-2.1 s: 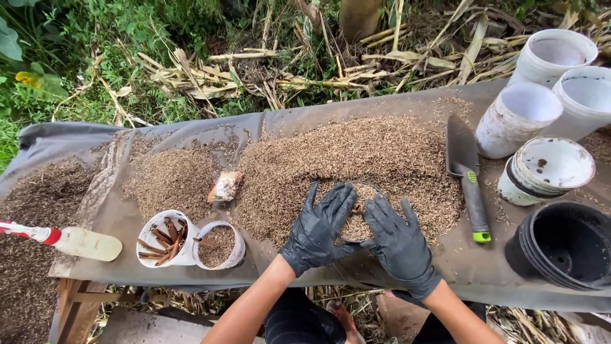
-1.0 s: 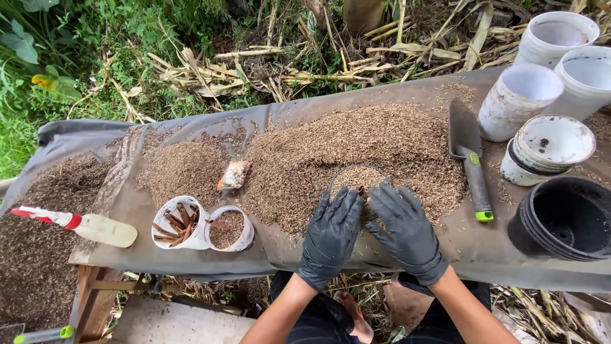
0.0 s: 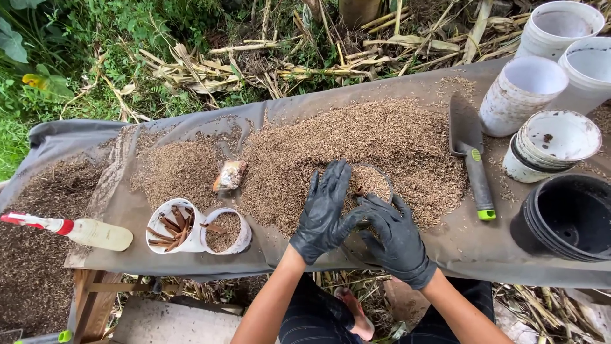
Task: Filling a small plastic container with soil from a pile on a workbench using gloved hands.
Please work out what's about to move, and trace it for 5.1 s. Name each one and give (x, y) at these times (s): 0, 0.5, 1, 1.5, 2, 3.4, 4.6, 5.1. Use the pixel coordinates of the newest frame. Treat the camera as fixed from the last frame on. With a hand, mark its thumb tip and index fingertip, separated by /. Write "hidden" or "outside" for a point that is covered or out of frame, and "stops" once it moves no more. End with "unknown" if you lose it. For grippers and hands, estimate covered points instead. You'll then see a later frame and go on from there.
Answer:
left hand: (365, 212)/(353, 167) (375, 212)/(363, 169) (369, 204)/(345, 165) (374, 237)/(361, 180) (371, 240)/(348, 183) (357, 225)/(356, 167) (355, 223)/(363, 213) (366, 217)/(365, 216)
right hand: (360, 231)/(359, 210) (367, 204)/(359, 159) (378, 221)/(364, 167) (360, 227)/(352, 169) (367, 228)/(363, 171) (362, 211)/(356, 165) (369, 222)/(365, 219) (370, 218)/(369, 212)

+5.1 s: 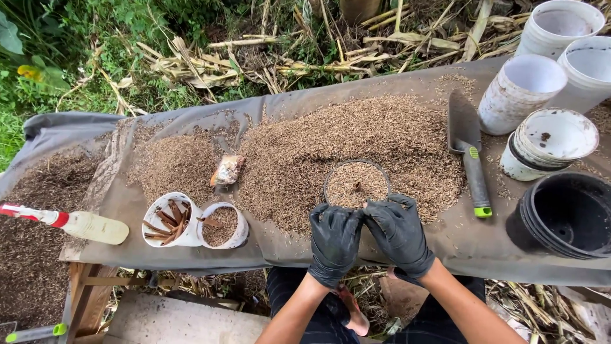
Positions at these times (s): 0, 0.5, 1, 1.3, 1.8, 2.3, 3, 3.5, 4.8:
left hand: (363, 214)/(362, 213) (362, 217)/(359, 202) (357, 217)/(359, 197) (354, 218)/(352, 183) (362, 231)/(358, 168) (356, 221)/(362, 172) (361, 222)/(353, 169) (361, 227)/(354, 178) (363, 216)/(356, 187)
right hand: (366, 216)/(366, 209) (360, 217)/(365, 199) (362, 216)/(363, 202) (362, 218)/(364, 204) (358, 221)/(361, 201) (353, 210)/(359, 165) (353, 207)/(353, 165) (353, 205)/(354, 162) (354, 212)/(361, 178)

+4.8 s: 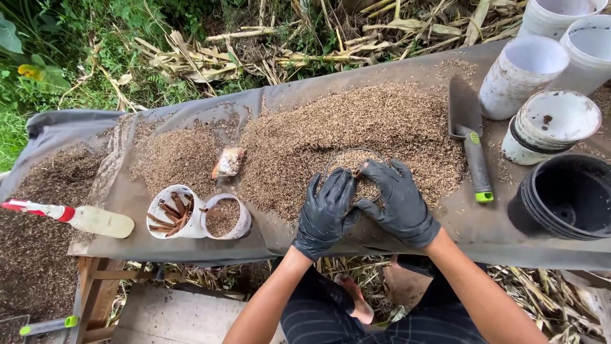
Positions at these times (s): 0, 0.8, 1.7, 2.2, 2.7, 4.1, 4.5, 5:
left hand: (364, 205)/(357, 177) (365, 206)/(361, 183) (355, 199)/(337, 150) (361, 194)/(353, 152) (355, 188)/(353, 155) (358, 194)/(353, 163) (356, 199)/(348, 162) (356, 198)/(354, 168)
right hand: (355, 202)/(361, 167) (359, 207)/(363, 193) (366, 200)/(376, 155) (358, 202)/(361, 150) (361, 202)/(362, 151) (360, 199)/(353, 154) (362, 202)/(363, 153) (356, 197)/(353, 151)

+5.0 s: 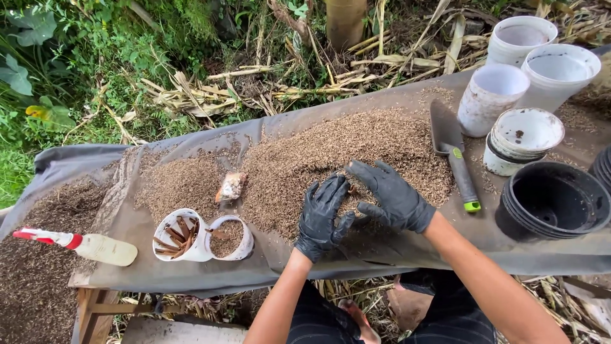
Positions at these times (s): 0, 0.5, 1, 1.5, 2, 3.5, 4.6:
left hand: (354, 211)/(350, 182) (354, 215)/(345, 182) (353, 221)/(346, 190) (358, 221)/(356, 196) (361, 216)/(358, 193) (348, 222)/(338, 186) (362, 219)/(352, 181)
right hand: (353, 208)/(348, 166) (358, 215)/(356, 170) (360, 223)/(363, 183) (358, 223)/(360, 196) (367, 220)/(358, 205) (357, 222)/(365, 181) (359, 219)/(355, 179)

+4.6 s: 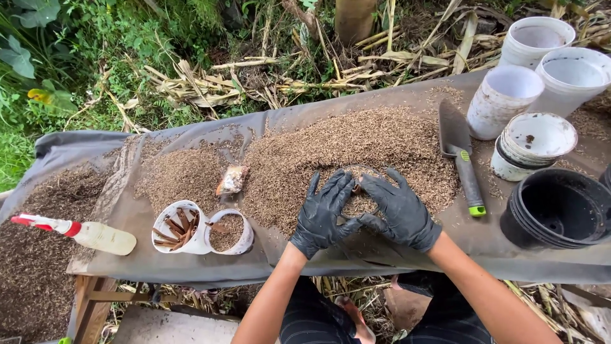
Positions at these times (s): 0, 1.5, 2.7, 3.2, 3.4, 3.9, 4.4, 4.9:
left hand: (364, 220)/(357, 181) (362, 219)/(356, 184) (363, 220)/(358, 178) (364, 216)/(357, 174) (359, 215)/(351, 179) (353, 215)/(349, 190) (358, 220)/(356, 201) (358, 219)/(363, 203)
right hand: (361, 220)/(360, 179) (359, 207)/(361, 176) (361, 207)/(357, 171) (357, 206)/(355, 166) (360, 216)/(359, 174) (357, 231)/(364, 183) (360, 222)/(363, 194) (368, 221)/(370, 202)

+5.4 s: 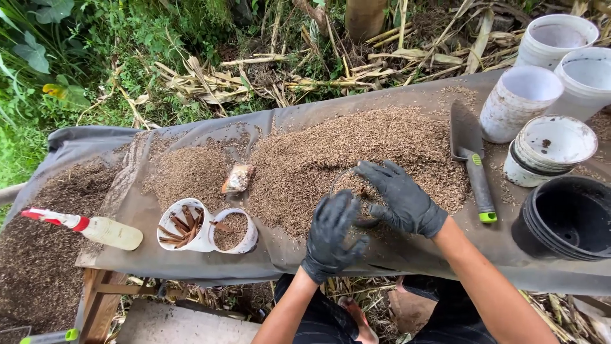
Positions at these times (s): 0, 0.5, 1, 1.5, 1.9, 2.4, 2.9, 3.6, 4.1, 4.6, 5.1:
left hand: (368, 234)/(361, 198) (366, 209)/(358, 165) (363, 209)/(362, 171) (363, 206)/(364, 168) (361, 203)/(366, 173) (355, 208)/(356, 170) (362, 210)/(352, 170) (363, 210)/(351, 173) (363, 212)/(352, 177) (368, 214)/(360, 175) (370, 212)/(362, 171)
right hand: (366, 215)/(356, 166) (367, 207)/(361, 159) (371, 206)/(365, 162) (377, 202)/(367, 166) (371, 207)/(365, 169) (373, 206)/(366, 166) (368, 210)/(365, 169) (366, 210)/(364, 167) (359, 221)/(359, 172) (364, 227)/(367, 174) (364, 226)/(369, 172)

